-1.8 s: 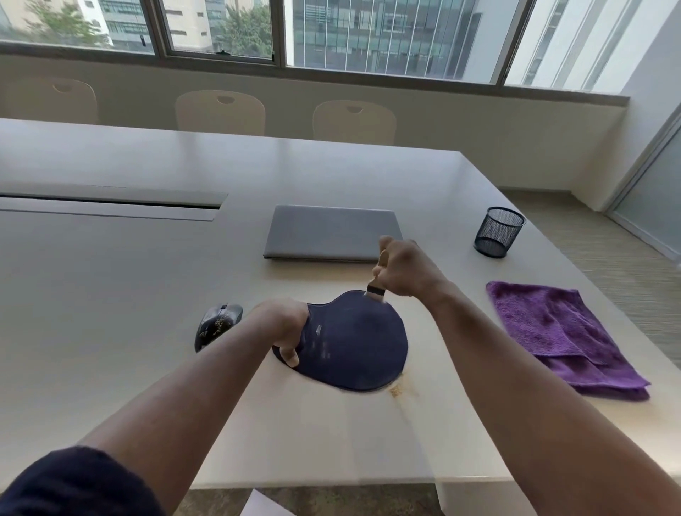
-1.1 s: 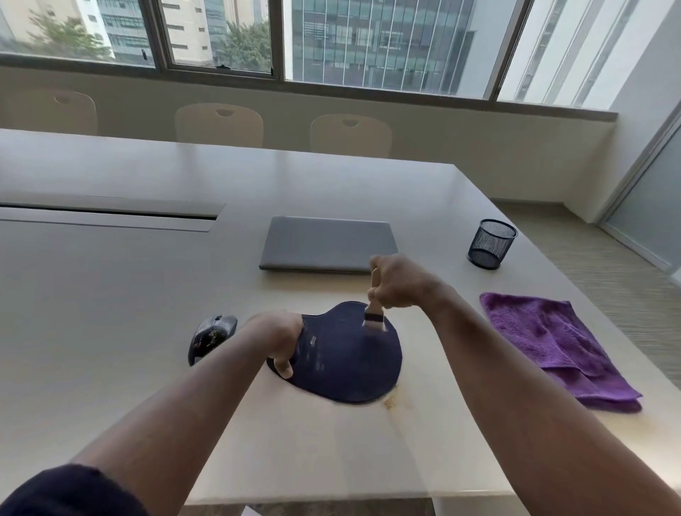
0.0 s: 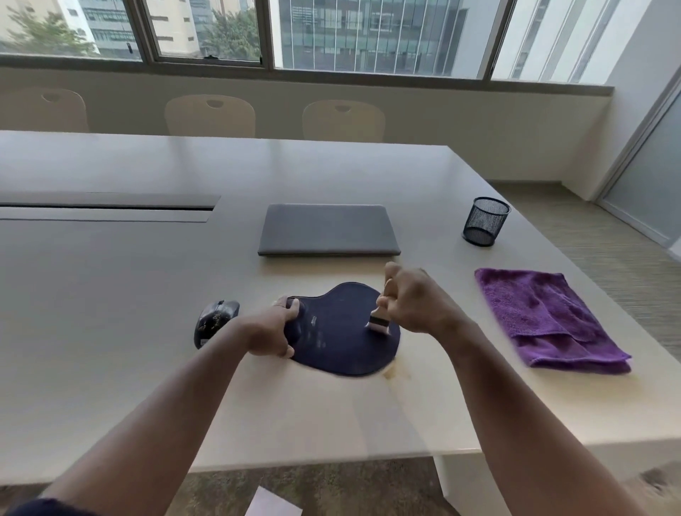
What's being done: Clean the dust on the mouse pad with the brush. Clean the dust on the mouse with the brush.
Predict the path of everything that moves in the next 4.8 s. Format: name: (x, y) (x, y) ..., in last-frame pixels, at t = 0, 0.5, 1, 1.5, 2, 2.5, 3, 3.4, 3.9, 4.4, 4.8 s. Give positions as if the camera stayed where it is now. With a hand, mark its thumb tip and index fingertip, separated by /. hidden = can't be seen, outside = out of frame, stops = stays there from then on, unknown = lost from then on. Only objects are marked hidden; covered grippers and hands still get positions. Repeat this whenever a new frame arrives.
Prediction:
small wooden-handled brush: (384, 305) (380, 323) (373, 330) (373, 309) (367, 312) (373, 325) (395, 283) (357, 289) (386, 287) (374, 322) (334, 279)
left hand: (291, 350)/(295, 296) (292, 342)/(289, 303) (290, 345)/(289, 302) (290, 345)/(288, 302) (290, 345)/(287, 301) (291, 345)/(287, 301) (290, 345)/(287, 302) (291, 346)/(287, 301) (291, 343)/(288, 300) (293, 343)/(285, 300) (281, 319)/(287, 280)
right hand: (385, 300)/(393, 295) (380, 312)/(388, 311) (376, 310)/(387, 305) (377, 290)/(392, 284) (368, 295)/(382, 287) (374, 307)/(385, 301) (391, 281)/(403, 269) (360, 278)/(369, 274) (381, 279)/(387, 272) (373, 306)/(371, 298) (334, 267)/(346, 261)

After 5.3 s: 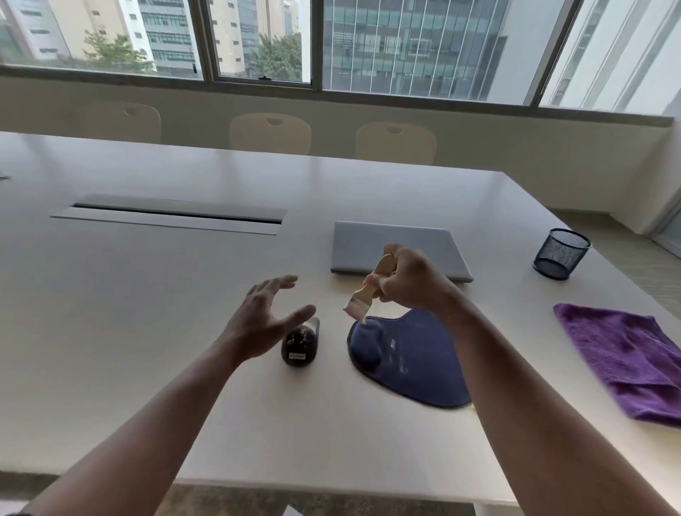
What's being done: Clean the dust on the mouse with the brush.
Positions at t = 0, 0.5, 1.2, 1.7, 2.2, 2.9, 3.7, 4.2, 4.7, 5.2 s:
small wooden-handled brush: (370, 288) (336, 285) (322, 286) (325, 283) (333, 282) (341, 297) (318, 304) (318, 311) (316, 313) (312, 331)
left hand: (312, 308)/(297, 279) (292, 374)/(289, 305) (296, 372)/(299, 309) stops
right hand: (373, 278)/(383, 272) (336, 278)/(347, 271) (324, 279)/(330, 270) (323, 277)/(328, 275) (333, 270)/(338, 260) (351, 292)/(353, 290) (317, 301)/(324, 297) (318, 307)/(320, 296) (316, 310)/(327, 302) (310, 324)/(321, 313)

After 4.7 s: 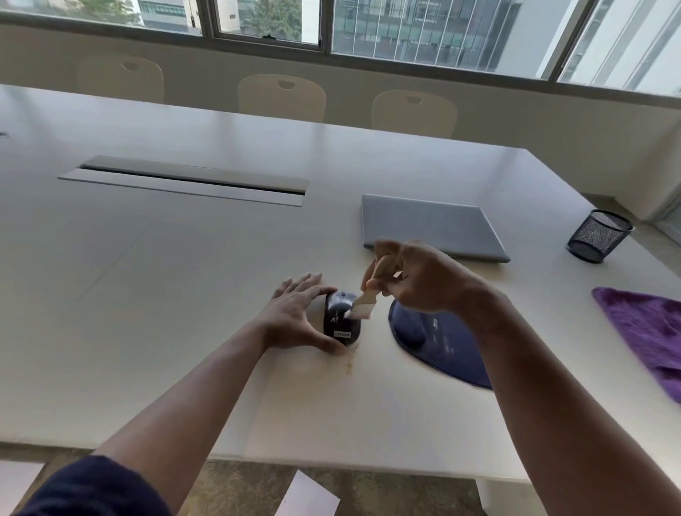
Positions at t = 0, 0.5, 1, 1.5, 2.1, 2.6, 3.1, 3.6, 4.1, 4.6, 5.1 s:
small wooden-handled brush: (372, 289) (368, 308) (366, 303) (371, 298) (378, 279) (381, 269) (379, 274) (377, 273) (378, 275) (366, 270) (363, 273)
right hand: (370, 287)/(387, 279) (363, 301)/(380, 290) (364, 293)/(378, 283) (370, 283)/(378, 273) (374, 268)/(389, 256) (393, 262)/(393, 262) (390, 269)/(393, 263) (392, 263)/(399, 255) (392, 265)/(395, 258) (364, 261)/(376, 253) (357, 265)/(366, 250)

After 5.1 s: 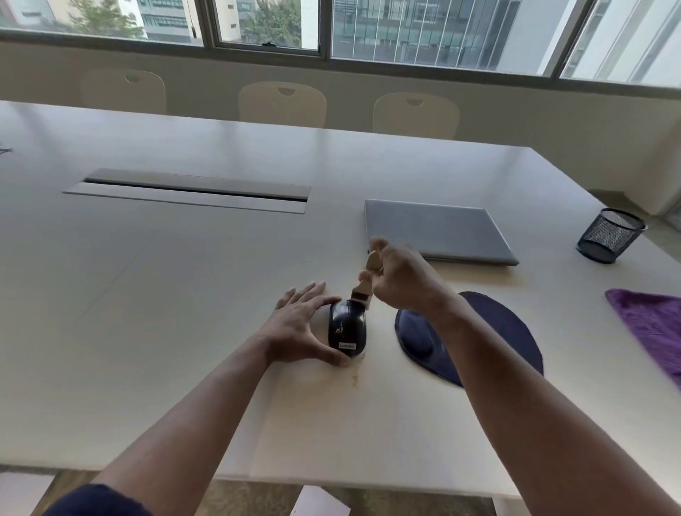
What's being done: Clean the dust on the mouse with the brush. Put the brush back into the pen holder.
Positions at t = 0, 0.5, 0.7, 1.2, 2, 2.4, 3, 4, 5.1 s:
small wooden-handled brush: (367, 282) (372, 312) (377, 282) (376, 293) (377, 273) (377, 279) (403, 271) (589, 247) (644, 202)
left hand: (348, 363)/(342, 296) (348, 361)/(341, 295) (348, 361)/(341, 296) (348, 361)/(342, 295) (346, 362)/(341, 296) (347, 363)/(343, 296) (349, 360)/(340, 288) (530, 271)/(533, 260) (582, 276)/(568, 256)
right hand: (361, 274)/(370, 259) (366, 302)/(377, 290) (374, 274)/(384, 263) (374, 283)/(385, 270) (372, 268)/(378, 260) (375, 271)/(382, 261) (405, 258)/(422, 252) (614, 227)/(634, 228) (678, 184)/(678, 181)

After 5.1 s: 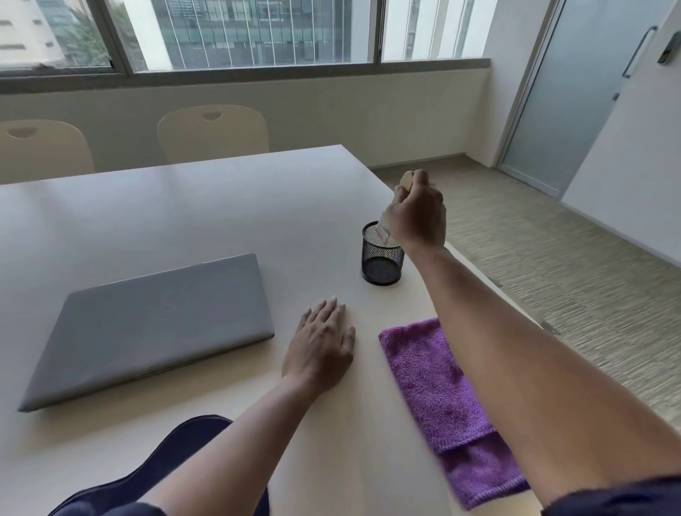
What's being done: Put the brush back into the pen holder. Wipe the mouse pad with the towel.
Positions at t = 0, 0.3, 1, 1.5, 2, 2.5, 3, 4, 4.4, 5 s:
small wooden-handled brush: (395, 211) (385, 231) (385, 238) stops
purple towel: (460, 402) (460, 402) (460, 402) (460, 402) (392, 396) (247, 506) outside outside outside outside
left hand: (350, 323)/(340, 295) (350, 323)/(340, 294) (352, 324)/(348, 307) (400, 331)/(391, 330) (325, 286)/(325, 291) (129, 406)/(131, 400) outside/(80, 495) outside/(98, 508) outside/(90, 515) outside
right hand: (405, 191)/(408, 186) (391, 211)/(388, 205) (405, 216)/(411, 204) (397, 304)/(394, 291) (355, 317)/(354, 295) (179, 402)/(166, 390) outside outside outside outside

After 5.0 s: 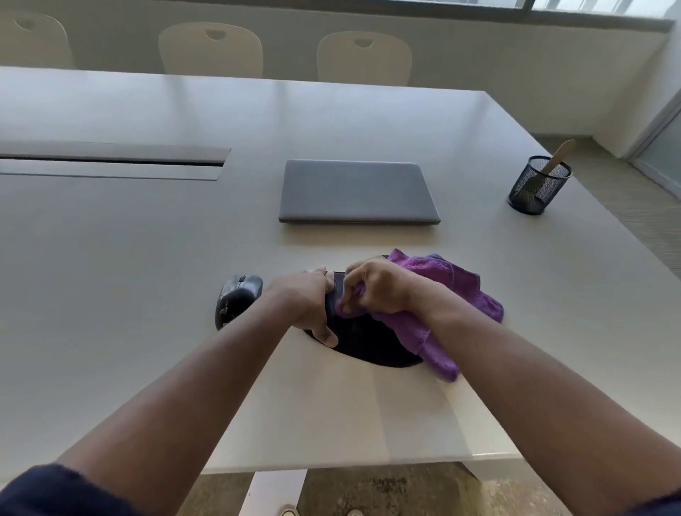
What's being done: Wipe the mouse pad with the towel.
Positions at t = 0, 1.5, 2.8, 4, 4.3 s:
purple towel: (436, 305) (442, 312) (443, 311) (446, 335) (443, 339)
left hand: (338, 345)/(330, 286) (333, 334)/(329, 271) stops
right hand: (344, 315)/(342, 309) (349, 301)/(344, 302) (345, 289)/(348, 292) (347, 307)/(349, 310) (343, 307)/(349, 311)

